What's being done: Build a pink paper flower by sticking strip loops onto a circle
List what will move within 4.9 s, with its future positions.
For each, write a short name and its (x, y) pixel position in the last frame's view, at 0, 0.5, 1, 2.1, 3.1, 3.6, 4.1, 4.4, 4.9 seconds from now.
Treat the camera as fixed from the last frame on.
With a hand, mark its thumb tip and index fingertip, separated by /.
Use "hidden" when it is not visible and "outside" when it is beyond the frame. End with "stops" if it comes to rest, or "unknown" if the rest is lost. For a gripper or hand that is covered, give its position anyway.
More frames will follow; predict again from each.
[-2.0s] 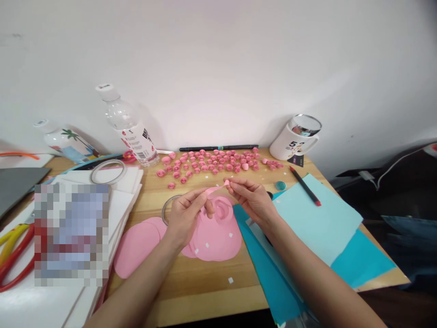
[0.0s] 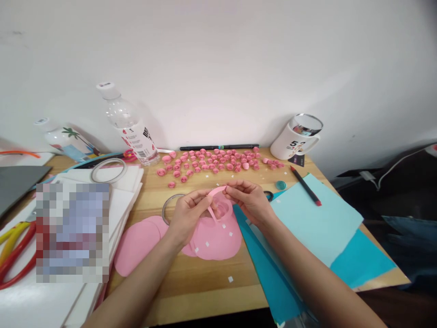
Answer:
left hand: (215, 198)/(217, 196) (211, 194)/(218, 193) (214, 199)/(217, 191) (212, 196)/(218, 191) (213, 197)/(216, 208) (213, 197)/(215, 200) (214, 198)/(216, 197) (212, 196)/(212, 196) (213, 197)/(213, 193)

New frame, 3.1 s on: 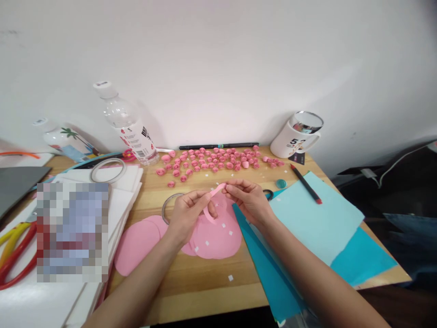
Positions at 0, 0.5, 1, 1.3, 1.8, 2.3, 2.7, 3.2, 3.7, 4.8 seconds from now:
pink paper spiral strip: (216, 197) (217, 196) (217, 200) (215, 199) (217, 196) (218, 196) (219, 198) (219, 200) (219, 206) (221, 200)
left hand: (213, 196)/(215, 207) (212, 196)/(214, 199) (213, 198)/(215, 196) (211, 195)/(211, 196) (212, 196)/(212, 193) (215, 200)/(212, 191) (214, 198)/(214, 194) (217, 200)/(216, 197) (214, 198)/(214, 196) (221, 206)/(218, 195)

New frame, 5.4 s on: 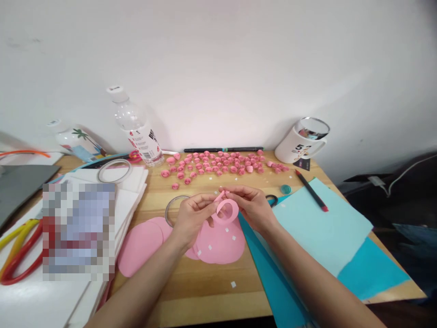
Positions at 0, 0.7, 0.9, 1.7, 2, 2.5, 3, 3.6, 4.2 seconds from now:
right hand: (228, 196)/(226, 191) (228, 198)/(229, 194) (227, 201)/(230, 195) (230, 195)/(227, 192) (229, 198)/(232, 195) (229, 197)/(233, 194) (230, 195)/(227, 192) (229, 196)/(227, 194) (227, 204)/(234, 198)

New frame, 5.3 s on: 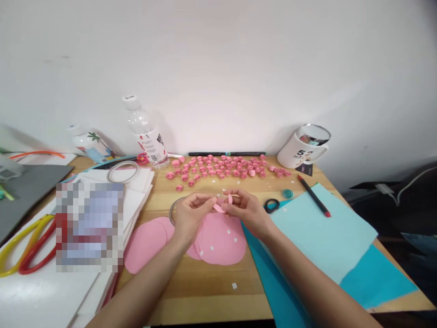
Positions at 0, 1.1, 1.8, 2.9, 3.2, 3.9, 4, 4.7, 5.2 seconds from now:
left hand: (219, 200)/(214, 199) (222, 202)/(224, 206) (221, 200)/(218, 194) (222, 205)/(226, 201) (223, 206)/(228, 203) (221, 204)/(222, 199) (220, 205)/(223, 201) (222, 206)/(226, 203) (223, 207)/(223, 192)
right hand: (224, 207)/(225, 195) (222, 213)/(224, 207) (226, 204)/(222, 206) (225, 203)/(224, 201) (227, 202)/(230, 200) (225, 205)/(226, 201) (225, 206)/(226, 201) (227, 205)/(228, 200) (225, 202)/(230, 203)

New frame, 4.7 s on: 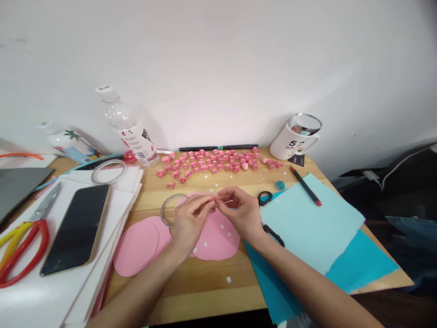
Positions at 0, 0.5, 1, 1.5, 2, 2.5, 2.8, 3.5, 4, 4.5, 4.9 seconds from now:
pink paper spiral strip: (214, 200) (212, 197) (212, 199) (207, 202) (209, 201) (208, 201) (210, 199) (188, 178) (185, 181) (190, 187) (191, 188)
thin white tape roll: (175, 210) (175, 210) (175, 210) (175, 210) (175, 210) (175, 210) (175, 210) (184, 210) (193, 201) (204, 205) (207, 204)
left hand: (213, 202)/(217, 200) (214, 204)/(214, 189) (213, 204)/(210, 188) (208, 202)/(204, 186) (212, 203)/(210, 195) (211, 203)/(209, 199) (214, 203)/(213, 193) (188, 186)/(192, 177) (186, 186)/(190, 175) (191, 189)/(192, 181) (193, 190)/(192, 182)
right hand: (218, 202)/(219, 197) (216, 199)/(221, 199) (215, 202)/(223, 203) (209, 205)/(218, 207) (212, 204)/(221, 205) (211, 205)/(219, 207) (214, 202)/(220, 203) (202, 217)/(191, 214) (202, 213)/(199, 210) (222, 192)/(211, 191) (217, 198)/(212, 196)

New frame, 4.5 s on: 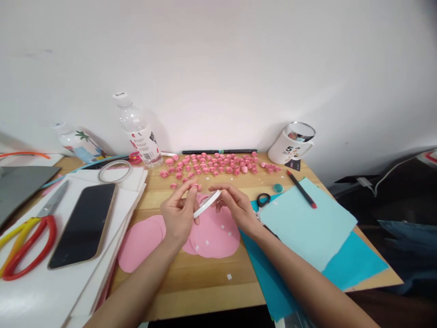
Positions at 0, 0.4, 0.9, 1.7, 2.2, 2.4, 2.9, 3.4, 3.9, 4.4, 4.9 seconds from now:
pink paper spiral strip: (195, 186) (195, 187) (198, 189) (204, 193) (193, 191) (191, 190) (190, 190) (187, 187) (194, 193) (195, 193) (204, 193)
black-handled scissors: (261, 218) (261, 218) (261, 218) (261, 218) (261, 218) (261, 218) (257, 217) (270, 223) (227, 224) (229, 223) (263, 214)
left hand: (196, 187)/(196, 180) (197, 188)/(196, 182) (200, 191)/(198, 185) (199, 201)/(203, 191) (193, 195)/(196, 186) (190, 195)/(192, 186) (190, 194)/(191, 186) (186, 193)/(188, 183) (193, 200)/(196, 188) (195, 200)/(198, 190) (202, 202)/(210, 191)
right hand: (224, 191)/(214, 190) (219, 198)/(215, 195) (216, 205)/(211, 196) (210, 209)/(214, 194) (220, 204)/(225, 184) (254, 201)/(243, 185) (274, 221)/(256, 209) (254, 238)/(251, 197) (218, 237)/(221, 221) (217, 234)/(226, 228) (278, 221)/(263, 210)

